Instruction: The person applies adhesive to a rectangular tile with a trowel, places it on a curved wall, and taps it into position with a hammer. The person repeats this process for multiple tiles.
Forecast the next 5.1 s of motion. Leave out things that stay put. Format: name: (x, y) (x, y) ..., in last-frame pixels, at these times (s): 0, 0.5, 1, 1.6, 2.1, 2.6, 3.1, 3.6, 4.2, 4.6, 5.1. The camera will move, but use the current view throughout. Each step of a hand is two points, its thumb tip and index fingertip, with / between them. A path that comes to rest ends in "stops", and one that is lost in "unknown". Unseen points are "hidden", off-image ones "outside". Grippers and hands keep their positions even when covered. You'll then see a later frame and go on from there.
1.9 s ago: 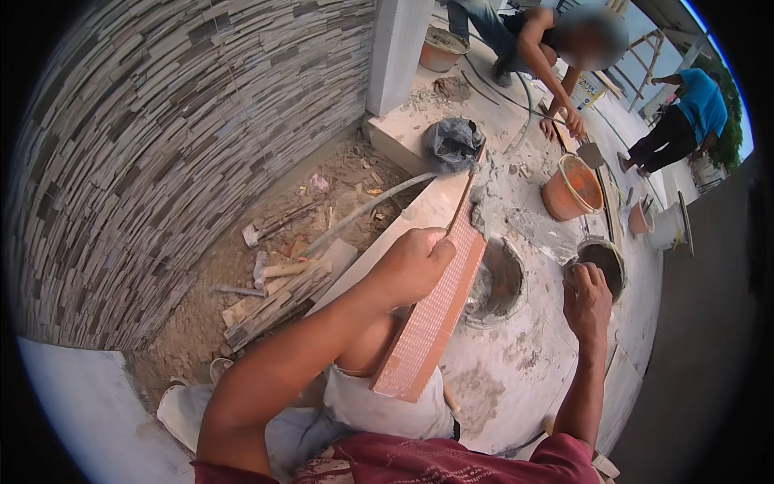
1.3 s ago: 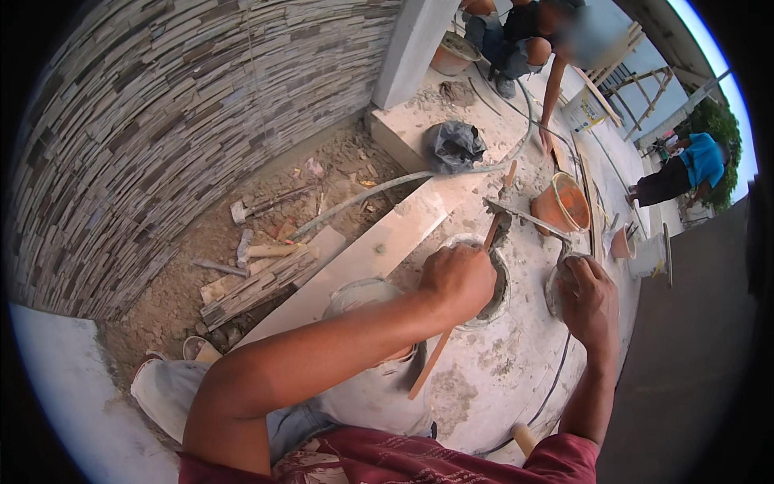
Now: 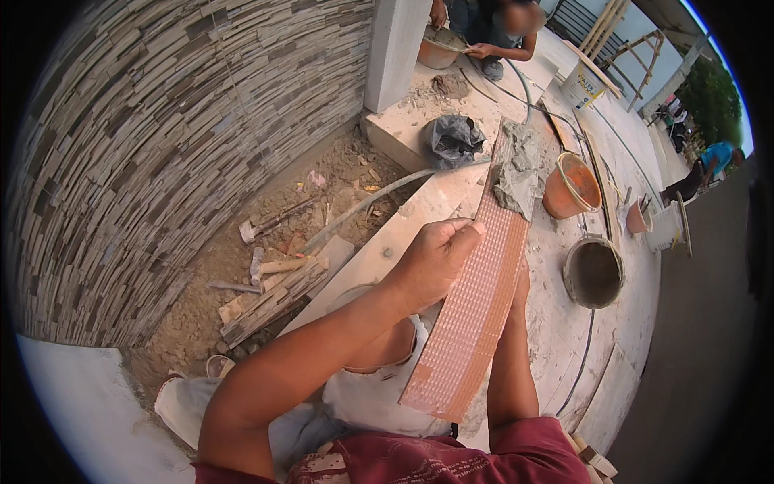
long rectangular tile: (486, 276) (425, 245) (422, 248) (431, 252) (418, 252) (444, 256) (443, 256) (434, 242) (427, 232) (422, 223) (399, 221)
metal trowel: (483, 224) (502, 273) (466, 271) (497, 288) (465, 272) (514, 250) (500, 261) (524, 282) (518, 290) (481, 327) (482, 271)
left hand: (476, 230)/(490, 243) (413, 214)/(425, 215) (411, 214)/(420, 213) (416, 218)/(428, 217) (405, 216)/(418, 213) (427, 226)/(440, 224) (423, 217)/(441, 217) (405, 200)/(424, 201) (402, 197)/(417, 195) (406, 202)/(419, 200) (373, 194)/(383, 190)
right hand: (504, 244)/(501, 242) (499, 289)/(500, 290) (476, 281)/(478, 283) (513, 309)/(519, 311) (475, 287)/(479, 285) (525, 300)/(526, 293) (516, 304)/(527, 288) (541, 318)/(554, 302) (539, 321)/(546, 304) (536, 353)/(531, 343) (500, 286)/(500, 279)

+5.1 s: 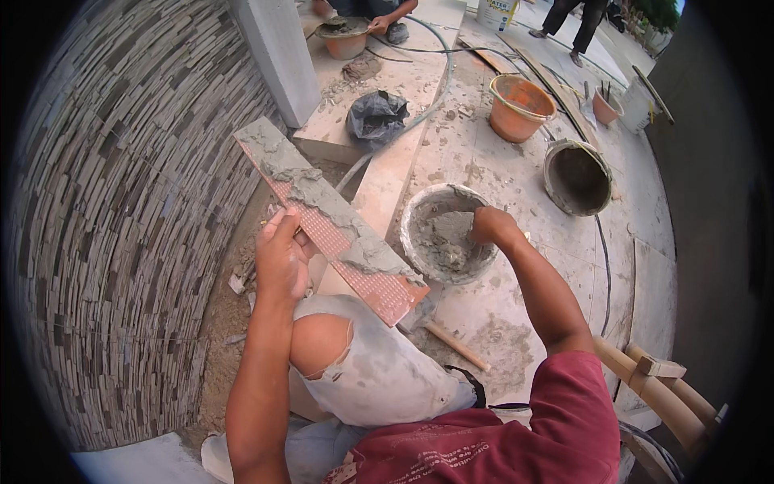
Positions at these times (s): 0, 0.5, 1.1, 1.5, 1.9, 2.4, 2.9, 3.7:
long rectangular tile: (329, 220) (328, 223) (328, 226) (331, 226) (318, 225) (291, 216) (307, 212) (323, 211)
metal trowel: (457, 227) (439, 237) (449, 226) (444, 254) (478, 238) (428, 269) (457, 243) (452, 199)
left hand: (292, 208)/(303, 200) (291, 211)/(303, 200) (297, 212)/(308, 203) (294, 212)/(306, 204) (279, 214)/(287, 207) (261, 215)/(265, 206) (280, 207)/(290, 200) (304, 209)/(316, 200)
right hand: (480, 234)/(480, 228) (457, 242)/(455, 243) (488, 246)/(491, 250) (483, 272)/(486, 253) (528, 252)/(534, 240) (483, 290)/(487, 292) (525, 261)/(530, 251) (510, 213)/(517, 213)

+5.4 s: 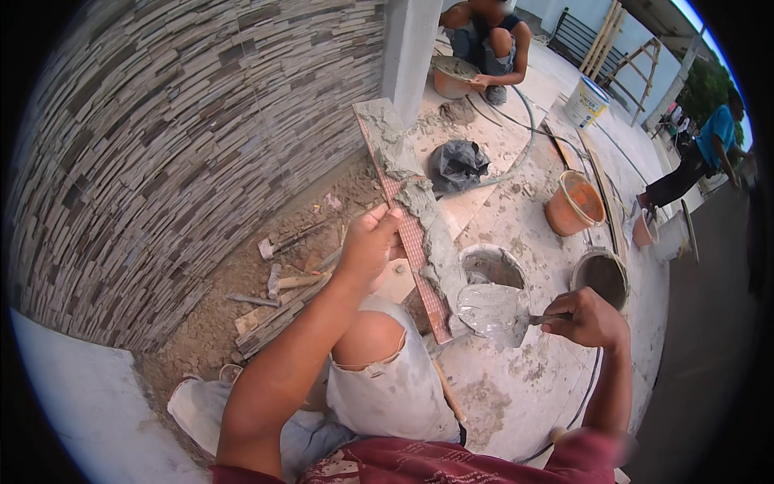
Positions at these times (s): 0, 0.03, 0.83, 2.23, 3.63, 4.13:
long rectangular tile: (415, 221) (412, 221) (435, 225) (408, 216) (382, 213) (387, 220)
metal trowel: (498, 313) (502, 310) (476, 219) (481, 263) (493, 291) (468, 294)
left hand: (401, 213)/(412, 207) (401, 213)/(412, 208) (421, 228)/(430, 222) (390, 210)/(399, 205) (350, 203)/(351, 196) (359, 205)/(361, 201)
right hand: (547, 326)/(551, 318) (554, 321)/(558, 314) (527, 247)/(533, 249) (531, 285)/(532, 281) (505, 309)/(509, 309) (489, 310)/(493, 312)

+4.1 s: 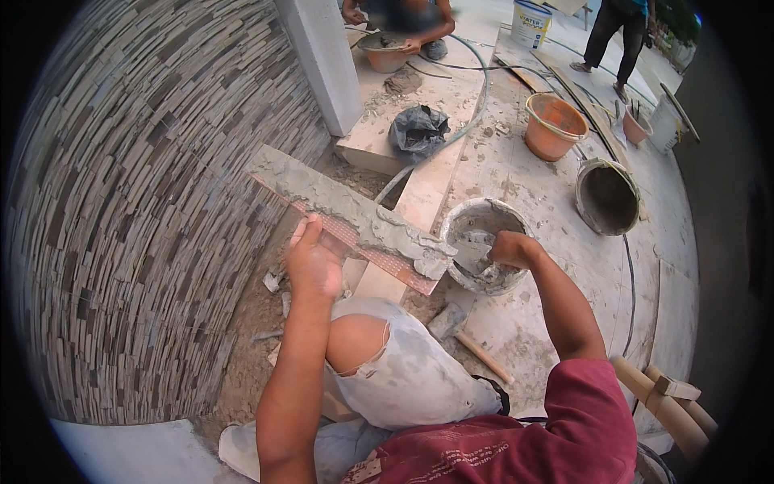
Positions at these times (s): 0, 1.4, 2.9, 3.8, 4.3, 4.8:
long rectangular tile: (348, 218) (337, 201) hidden (233, 251) (256, 247) (296, 252)
metal trowel: (472, 254) (499, 206) (511, 213) (473, 245) (476, 246) (475, 221)
right hand: (499, 263)/(504, 264) (535, 252)/(538, 250) (520, 237)/(528, 241) (494, 252)/(494, 250) (498, 256)/(502, 252) (509, 242)/(512, 248)

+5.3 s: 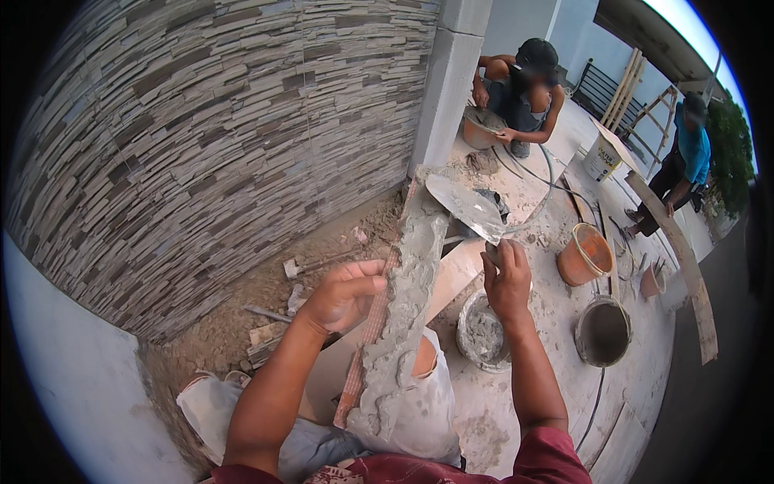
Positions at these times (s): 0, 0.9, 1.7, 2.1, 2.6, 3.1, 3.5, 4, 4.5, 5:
long rectangular tile: (397, 309) (343, 300) (389, 317) (368, 320) (378, 275) (322, 258) (292, 282) (279, 295) (277, 280) (277, 279)
metal trowel: (469, 211) (489, 325) (521, 244) (505, 266) (508, 313) hidden hidden hidden hidden hidden
left hand: (378, 281)/(402, 267) (329, 265)/(347, 252) (370, 292)/(394, 284) (351, 292)/(376, 283) (342, 258)/(359, 233) (340, 290)/(338, 230) (293, 286)/(292, 278) (265, 300)/(271, 300) (266, 284)/(271, 281) (273, 276)/(276, 278)
right hand: (487, 257)/(499, 241) (505, 334)/(509, 330) (517, 299)/(528, 285) (518, 309)/(525, 293) (516, 318)/(522, 310) (557, 275)/(554, 266) (420, 338)/(411, 319) (268, 414)/(268, 402) (309, 403)/(319, 389) (364, 271)/(362, 266)

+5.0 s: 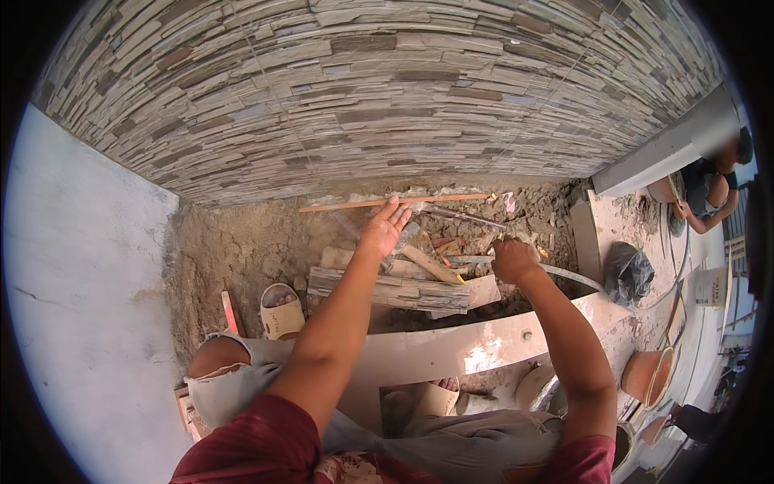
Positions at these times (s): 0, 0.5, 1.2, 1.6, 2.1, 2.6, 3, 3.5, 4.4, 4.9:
long rectangular tile: (397, 201) (400, 197) (406, 192) (409, 186) (407, 188) (406, 184) (402, 183) (393, 180) (407, 181) (406, 185)
rubber mallet with wooden handle: (478, 404) (478, 404) (478, 404) (478, 404) (478, 404) (478, 404) (478, 404) (478, 404) (532, 390) (450, 249)
left hand: (395, 198)/(394, 196) (402, 194)/(401, 194) (415, 187)/(412, 191) (412, 182)/(411, 189) (404, 189)/(406, 190) (397, 184)/(401, 187) (393, 183)/(397, 187) (390, 182)/(387, 184) (400, 184)/(408, 187) (392, 183)/(396, 189)
right hand: (502, 258)/(500, 248) (483, 238)/(480, 223) (484, 250)/(482, 238) (487, 262)/(484, 248) (427, 274)/(434, 255) (431, 270)/(434, 256) (503, 252)/(507, 248) (502, 369)/(510, 375) (523, 399)/(527, 404) (478, 263)/(479, 246)

